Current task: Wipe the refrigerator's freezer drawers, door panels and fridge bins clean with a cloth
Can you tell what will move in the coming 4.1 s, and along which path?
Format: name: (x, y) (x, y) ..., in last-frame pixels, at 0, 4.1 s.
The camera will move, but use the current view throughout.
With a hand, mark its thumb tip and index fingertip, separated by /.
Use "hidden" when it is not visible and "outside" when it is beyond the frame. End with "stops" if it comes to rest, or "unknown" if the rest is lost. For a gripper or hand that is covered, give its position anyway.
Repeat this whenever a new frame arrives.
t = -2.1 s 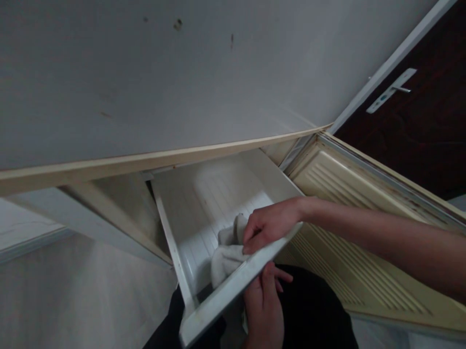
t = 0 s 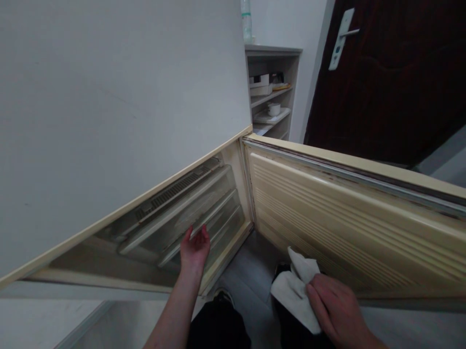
medium translucent freezer drawer: (207, 232) (221, 249)
left hand: (194, 229)/(198, 228) (233, 282)/(241, 287)

